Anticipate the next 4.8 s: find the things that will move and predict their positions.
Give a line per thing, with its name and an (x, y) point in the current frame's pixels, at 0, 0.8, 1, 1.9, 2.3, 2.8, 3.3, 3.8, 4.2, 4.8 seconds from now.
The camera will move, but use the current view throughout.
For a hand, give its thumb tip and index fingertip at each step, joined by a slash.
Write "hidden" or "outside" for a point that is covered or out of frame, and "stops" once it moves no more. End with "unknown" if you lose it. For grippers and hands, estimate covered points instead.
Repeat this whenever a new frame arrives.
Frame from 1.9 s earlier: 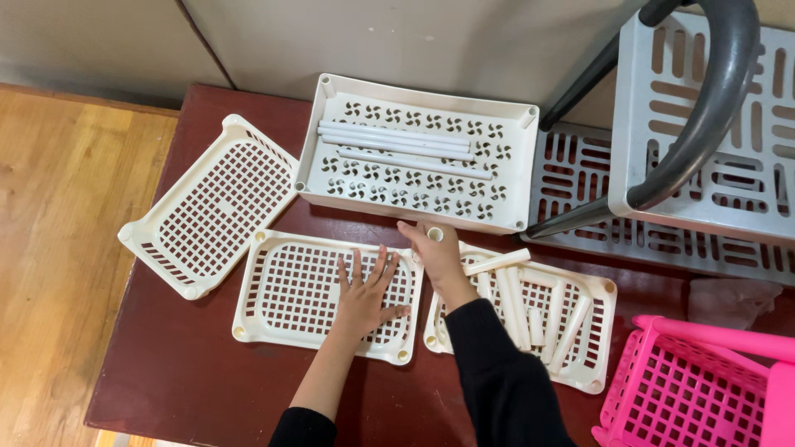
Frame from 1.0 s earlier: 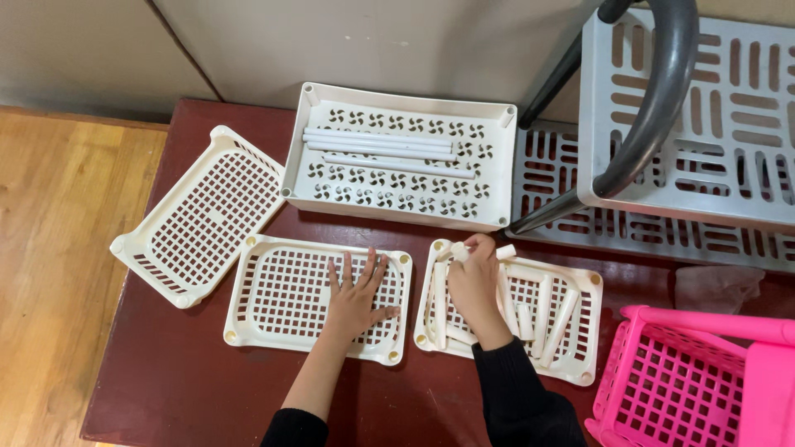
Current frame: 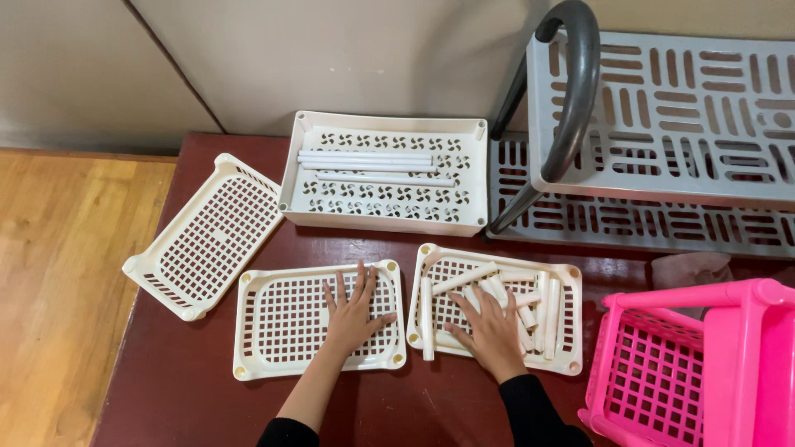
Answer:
cream plastic lattice basket: (320, 319) (320, 319) (320, 319) (336, 315) (344, 316) (344, 318) (351, 308) (362, 313) (349, 313) (350, 312)
cream plastic lattice basket: (494, 308) (494, 308) (497, 308) (487, 305) (445, 315) (404, 321) (386, 318) (360, 311) (346, 311) (348, 308)
left hand: (396, 316)/(373, 269) (354, 371)/(368, 340) (345, 367)/(365, 345) (356, 372)/(365, 357) (378, 371)/(382, 355) (343, 392)/(349, 374) (311, 335)/(298, 330) (280, 318)/(279, 315) (268, 318)/(267, 319) (267, 316)/(270, 331)
right hand: (443, 325)/(450, 291) (468, 369)/(471, 317) (474, 361)/(470, 320) (466, 344)/(470, 325) (437, 361)/(429, 343) (394, 368)/(387, 353) (367, 378)/(361, 349) (434, 325)/(450, 299) (418, 330)/(430, 300) (419, 329)/(426, 327)

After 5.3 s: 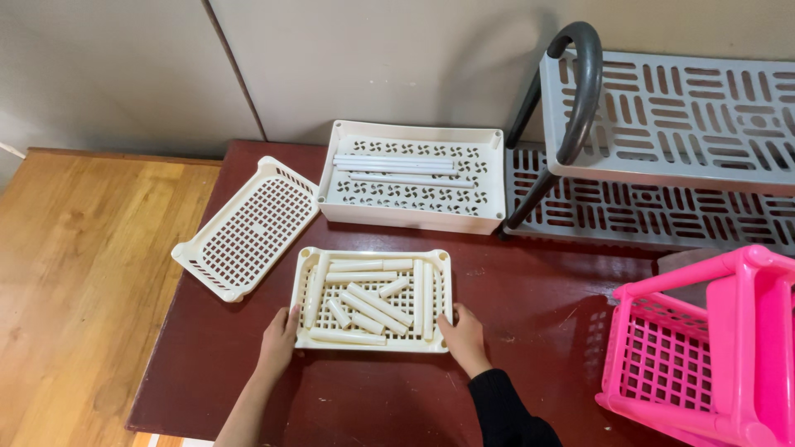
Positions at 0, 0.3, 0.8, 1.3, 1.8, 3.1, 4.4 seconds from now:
cream plastic lattice basket: (250, 228) (250, 228) (241, 230) (256, 223) (364, 295) (372, 297) (369, 299)
left hand: (298, 307)/(299, 319) (276, 298)/(269, 297) (208, 274)/(191, 274) (184, 258)/(182, 249) (298, 302)/(296, 286) (307, 308)/(303, 285) (306, 308)/(292, 265)
right hand: (440, 315)/(451, 304) (440, 311)/(447, 306) (441, 312)/(448, 307) (450, 311)/(477, 294) (453, 302)/(466, 278) (460, 307)/(471, 282) (454, 317)/(466, 290)

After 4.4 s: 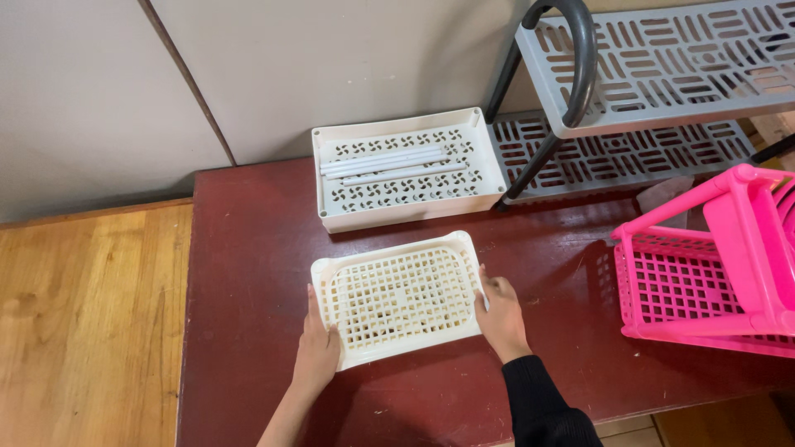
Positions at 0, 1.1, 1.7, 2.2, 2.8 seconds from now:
cream plastic lattice basket: hidden hidden (398, 194) (403, 178) (403, 178)
cream plastic lattice basket: (400, 304) (399, 272) (396, 183) (401, 167) (401, 167)
cream plastic lattice basket: (399, 298) (396, 258) (392, 167) (398, 153) (398, 153)
left hand: (333, 326)/(306, 287) (305, 289)/(318, 288) (348, 244)/(306, 214) (393, 281)/(369, 242) (399, 330)/(377, 298)
right hand: (477, 294)/(481, 266) (490, 250)/(475, 245) (474, 188)/(481, 169) (445, 232)/(442, 190) (455, 279)/(458, 239)

